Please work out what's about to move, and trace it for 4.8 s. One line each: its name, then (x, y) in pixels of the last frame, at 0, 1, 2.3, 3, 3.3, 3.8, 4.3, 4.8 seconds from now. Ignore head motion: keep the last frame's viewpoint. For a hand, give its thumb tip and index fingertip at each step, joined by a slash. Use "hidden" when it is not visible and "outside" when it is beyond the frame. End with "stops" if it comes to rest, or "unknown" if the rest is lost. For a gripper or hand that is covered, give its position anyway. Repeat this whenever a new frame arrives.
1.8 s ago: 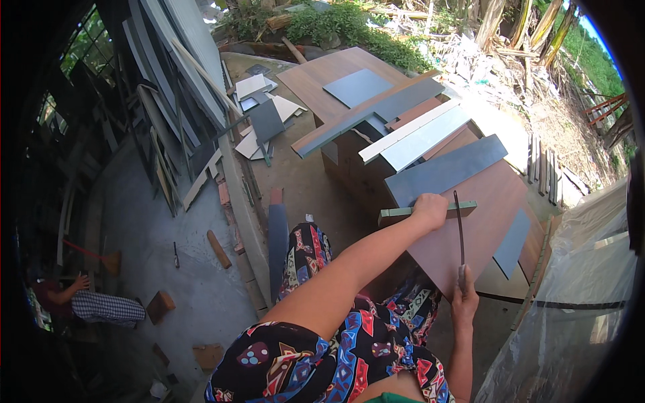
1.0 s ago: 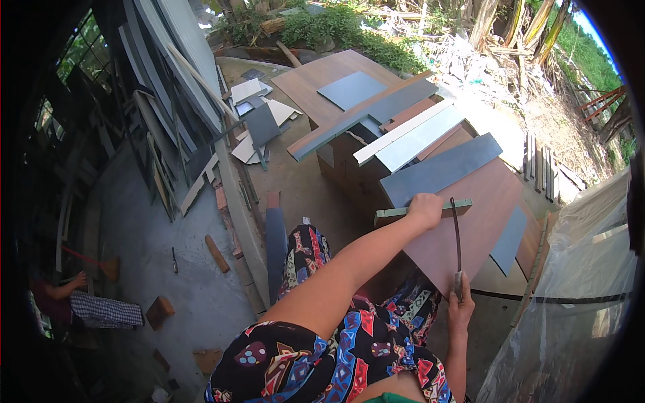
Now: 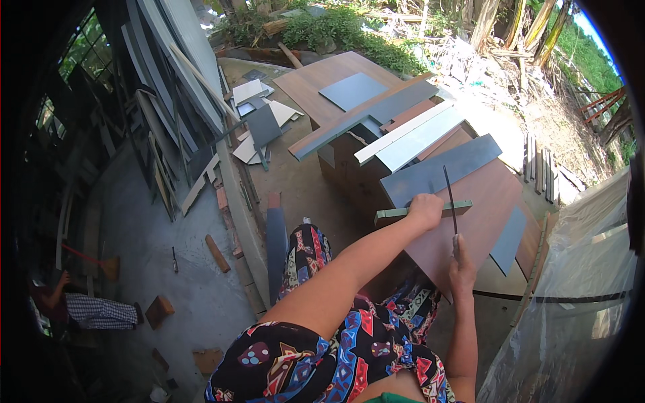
thin hand saw with dark blade and gray handle: (453, 210) (457, 234) (451, 196) (452, 204) (457, 223) (460, 239) (460, 239) (450, 202)
right hand: (457, 260)/(461, 235) (457, 281)/(463, 258) (457, 246)/(460, 221) (459, 253)/(461, 229) (458, 271)/(463, 249) (458, 284)/(467, 263) (456, 284)/(465, 263) (456, 248)/(459, 226)

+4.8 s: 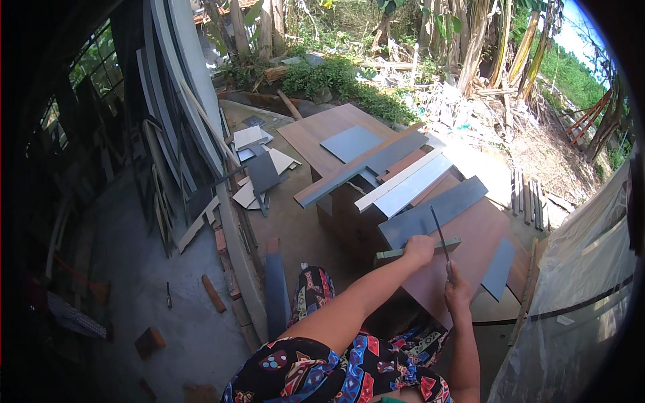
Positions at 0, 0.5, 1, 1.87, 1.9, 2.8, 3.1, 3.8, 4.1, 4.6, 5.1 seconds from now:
thin hand saw with dark blade and gray handle: (443, 242) (451, 275) (442, 232) (445, 248) (446, 254) (449, 255) (451, 256) (451, 256) (452, 271) (446, 234) (455, 278)
right hand: (450, 283)/(452, 263) (452, 316)/(458, 297) (447, 273)/(449, 253) (450, 289)/(453, 269) (451, 296)/(454, 276) (448, 294)/(455, 276) (449, 295)/(458, 277) (450, 296)/(457, 278) (451, 313)/(458, 294) (448, 276)/(453, 257) (455, 317)/(461, 298)

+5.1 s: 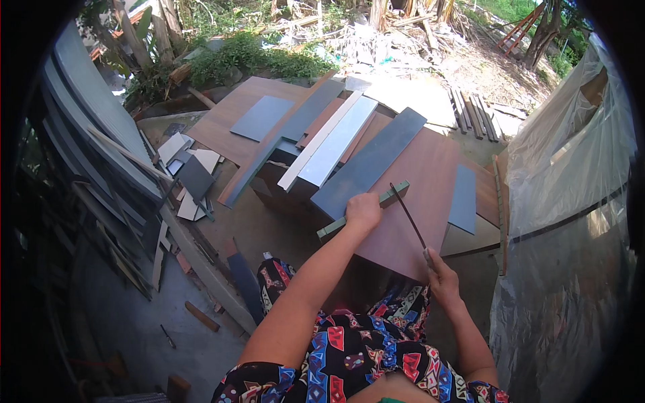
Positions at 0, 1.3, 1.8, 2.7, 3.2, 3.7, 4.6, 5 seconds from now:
thin hand saw with dark blade and gray handle: (415, 227) (398, 197) (415, 212) (401, 211) (389, 181) (410, 226) (399, 205) (402, 208)
right hand: (430, 267)/(430, 246) (418, 239)/(417, 217) (436, 251)/(436, 229) (417, 255)/(417, 233) (404, 220)/(402, 199) (423, 271)/(423, 248) (415, 249)/(414, 225) (416, 252)/(416, 228)

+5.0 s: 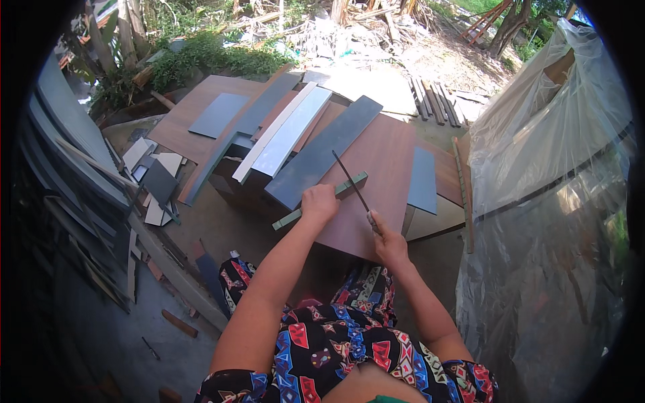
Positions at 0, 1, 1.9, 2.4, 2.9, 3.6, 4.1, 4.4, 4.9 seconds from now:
thin hand saw with dark blade and gray handle: (358, 191) (373, 221) (373, 224) (354, 178) (355, 181) (372, 203) (368, 196) (373, 204) (364, 194)
right hand: (376, 235)/(374, 211) (388, 261)/(388, 239) (389, 267)/(390, 245) (375, 219)/(370, 196) (379, 224)/(375, 200) (390, 246)/(388, 223) (387, 239)/(383, 217) (391, 246)/(388, 223) (386, 236)/(382, 213)

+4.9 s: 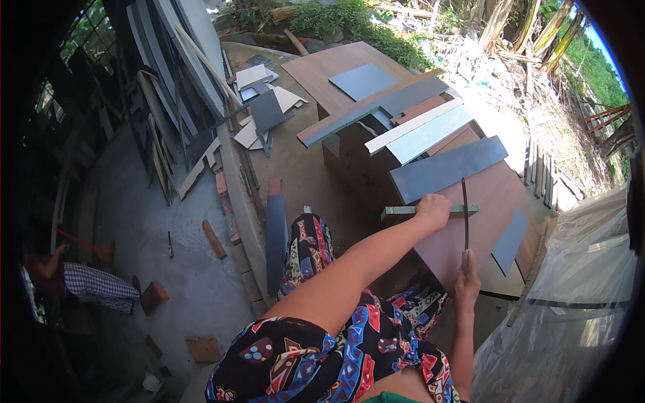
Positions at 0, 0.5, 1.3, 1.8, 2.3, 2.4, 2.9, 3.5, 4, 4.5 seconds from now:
thin hand saw with dark blade and gray handle: (467, 226) (464, 200) (465, 212) (466, 245) (464, 190) (464, 193) (465, 229) (465, 248) (463, 188) (466, 234)
right hand: (463, 272)/(472, 251) (465, 245)/(473, 224) (461, 260)/(469, 238) (456, 287)/(469, 267) (462, 233)/(471, 210) (461, 240)/(470, 218) (459, 275)/(469, 253) (456, 289)/(469, 270) (463, 233)/(470, 211) (460, 278)/(471, 258)

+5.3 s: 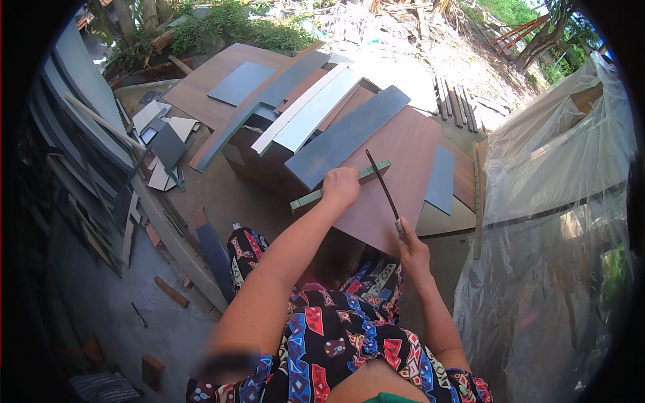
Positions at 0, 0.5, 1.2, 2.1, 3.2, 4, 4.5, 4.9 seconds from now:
thin hand saw with dark blade and gray handle: (388, 194) (379, 177) (370, 157) (377, 174) (382, 173) stops
left hand: (355, 185)/(350, 180) (358, 187)/(351, 180) (358, 187)/(351, 180) (275, 195)/(262, 179) (242, 267)/(252, 266) (253, 269)/(262, 270) (245, 260)/(259, 262) (247, 257)/(259, 263)
right hand: (401, 239)/(404, 217) (394, 223)/(395, 199) (387, 202)/(386, 178) (385, 220)/(391, 197) (391, 219)/(394, 197) stops

